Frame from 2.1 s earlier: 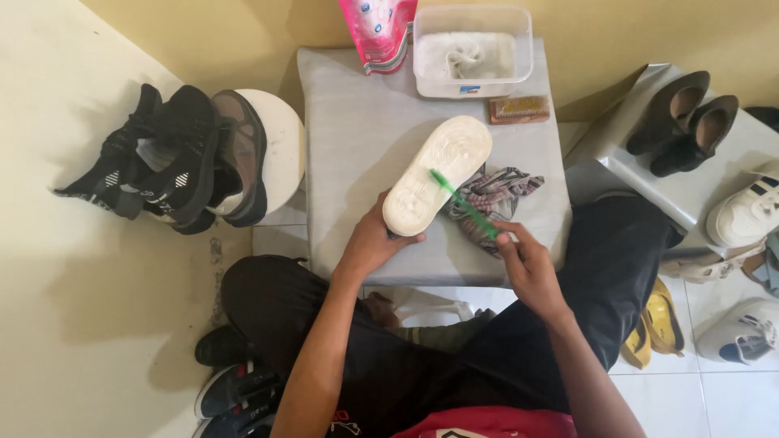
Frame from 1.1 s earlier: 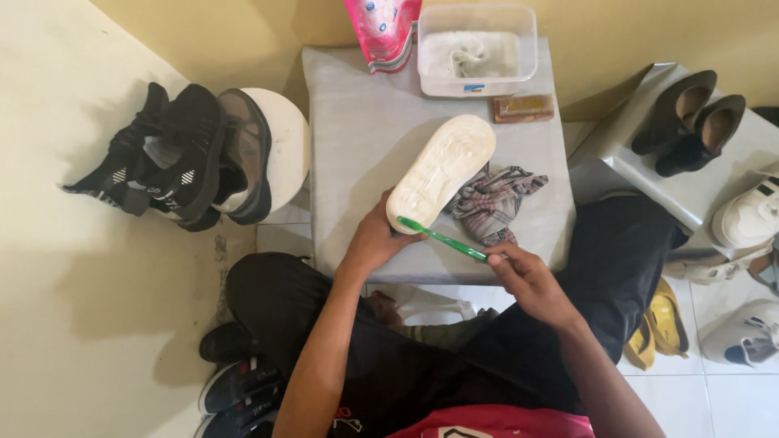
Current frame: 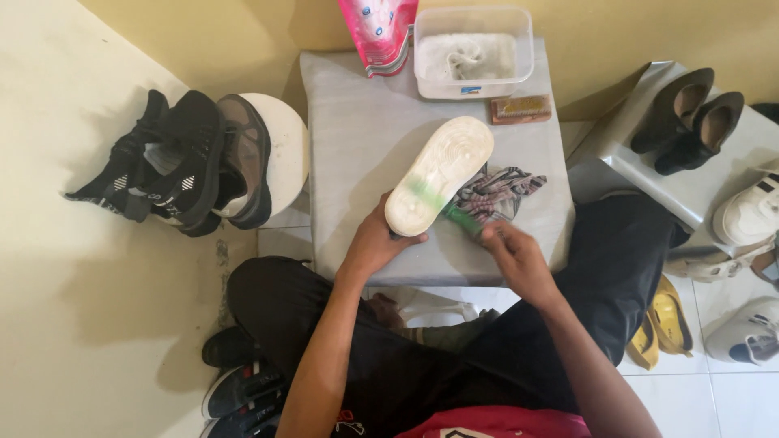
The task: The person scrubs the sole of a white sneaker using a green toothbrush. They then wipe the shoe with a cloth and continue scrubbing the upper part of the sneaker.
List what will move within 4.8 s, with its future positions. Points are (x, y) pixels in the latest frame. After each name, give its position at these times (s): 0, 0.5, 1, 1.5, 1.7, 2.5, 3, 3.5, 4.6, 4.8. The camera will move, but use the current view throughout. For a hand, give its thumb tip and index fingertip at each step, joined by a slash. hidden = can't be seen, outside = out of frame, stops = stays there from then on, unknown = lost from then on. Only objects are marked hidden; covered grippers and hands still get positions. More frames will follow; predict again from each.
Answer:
green toothbrush: (453, 213) (446, 215) (466, 220) (469, 216) (492, 194) (487, 208) (497, 191) (512, 175) (492, 181) (485, 190)
right hand: (484, 231)/(474, 233) (484, 228)/(478, 228) (509, 236)/(496, 238) (512, 236)/(498, 240) (527, 219)/(513, 218) (529, 226)/(514, 231) (538, 205)/(529, 213) (544, 199)/(530, 205) (524, 203)/(512, 206) (519, 207)/(509, 211)

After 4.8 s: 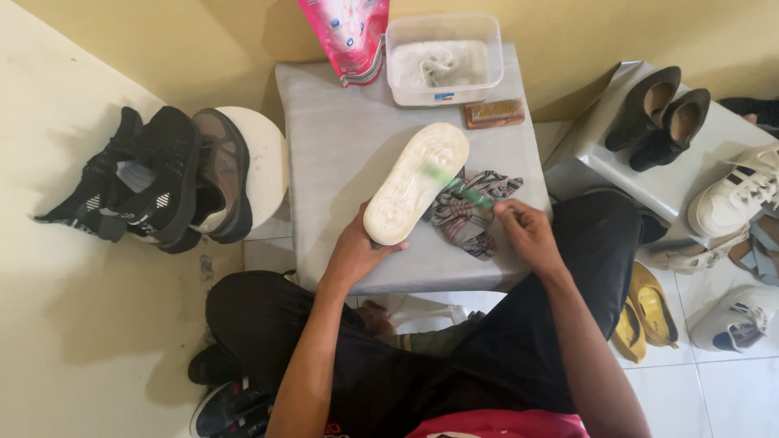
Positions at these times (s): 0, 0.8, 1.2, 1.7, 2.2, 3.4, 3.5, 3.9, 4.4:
green toothbrush: (465, 193) (449, 215) (453, 196) (453, 207) (443, 219) (446, 208) (434, 230) (447, 194) (440, 194)
right hand: (499, 210)/(489, 214) (485, 227)/(477, 229) (485, 219)/(472, 209) (488, 223)/(475, 213) (480, 231)/(468, 226) (482, 219)/(469, 221) (476, 235)/(464, 239) (478, 212)/(463, 214) (473, 207)/(464, 216)

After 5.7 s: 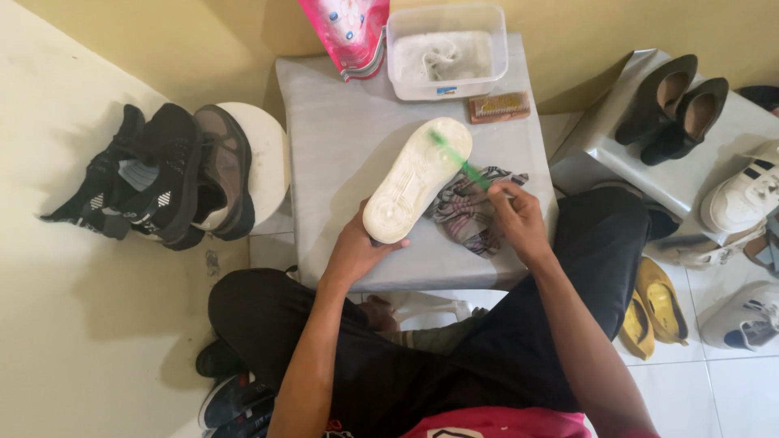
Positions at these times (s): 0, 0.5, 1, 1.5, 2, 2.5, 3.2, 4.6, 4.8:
green toothbrush: (466, 167) (471, 162) (469, 188) (490, 173) (497, 165) (499, 162) (495, 159) (481, 156) (472, 167)
right hand: (495, 190)/(484, 196) (495, 188)/(485, 192) (505, 201)/(495, 209) (529, 191)/(516, 196) (530, 187)/(517, 193) (528, 187)/(516, 195) (535, 166)/(525, 175) (514, 169)/(505, 181) (509, 174)/(500, 185)

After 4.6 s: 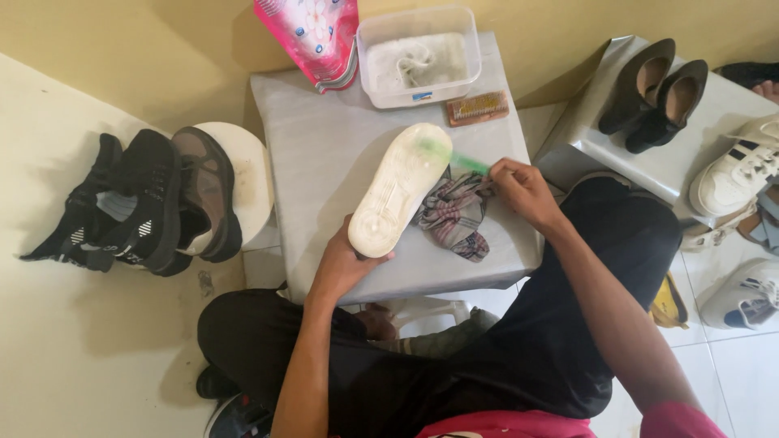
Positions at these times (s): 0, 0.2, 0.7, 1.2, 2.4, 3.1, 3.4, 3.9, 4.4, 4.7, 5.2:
green toothbrush: (463, 161) (454, 172) (456, 158) (448, 144) (444, 140) (427, 157) (434, 185) (428, 195) (434, 198) (431, 197) (438, 205)
right hand: (496, 172)/(488, 184) (492, 177)/(484, 188) (488, 171)/(481, 179) (484, 160)/(475, 168) (484, 153)/(474, 163) (466, 161)/(458, 172) (470, 170)/(468, 188) (464, 176)/(463, 191) (478, 195)/(471, 207) (473, 205)/(466, 216) (470, 215)/(465, 219)

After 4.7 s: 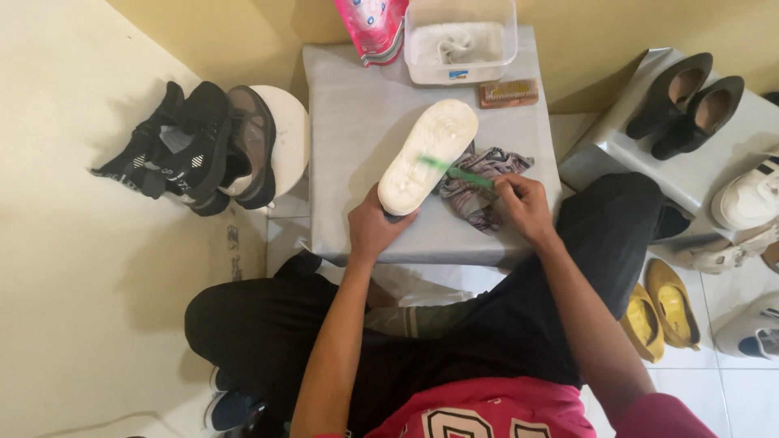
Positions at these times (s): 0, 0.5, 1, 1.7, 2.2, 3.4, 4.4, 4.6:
green toothbrush: (461, 174) (466, 183) (462, 185) (462, 187) (462, 177) (479, 171) (459, 193) (457, 209)
right hand: (501, 185)/(493, 195) (495, 196)/(490, 199) (496, 195)/(490, 205) (498, 195)/(491, 204) (496, 194)/(489, 202) (508, 194)/(496, 201) (493, 205)/(486, 215) (495, 215)/(488, 230)

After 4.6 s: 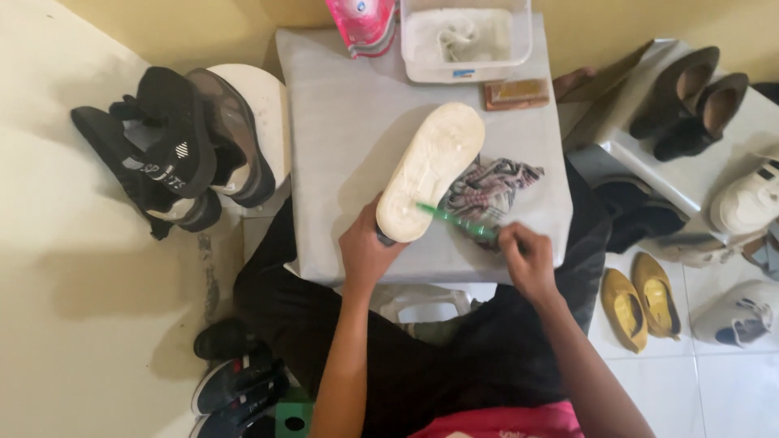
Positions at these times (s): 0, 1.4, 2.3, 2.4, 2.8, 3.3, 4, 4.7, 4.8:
green toothbrush: (463, 223) (447, 207) (473, 191) (462, 217) (452, 223) (454, 232) (458, 235) (452, 223) (454, 218)
right hand: (505, 231)/(497, 247) (495, 223)/(483, 232) (511, 215)/(498, 219) (505, 230)/(493, 233) (494, 246)/(479, 241) (484, 252)/(477, 249) (479, 250)/(463, 231) (472, 247)/(459, 222) (479, 245)/(465, 219)

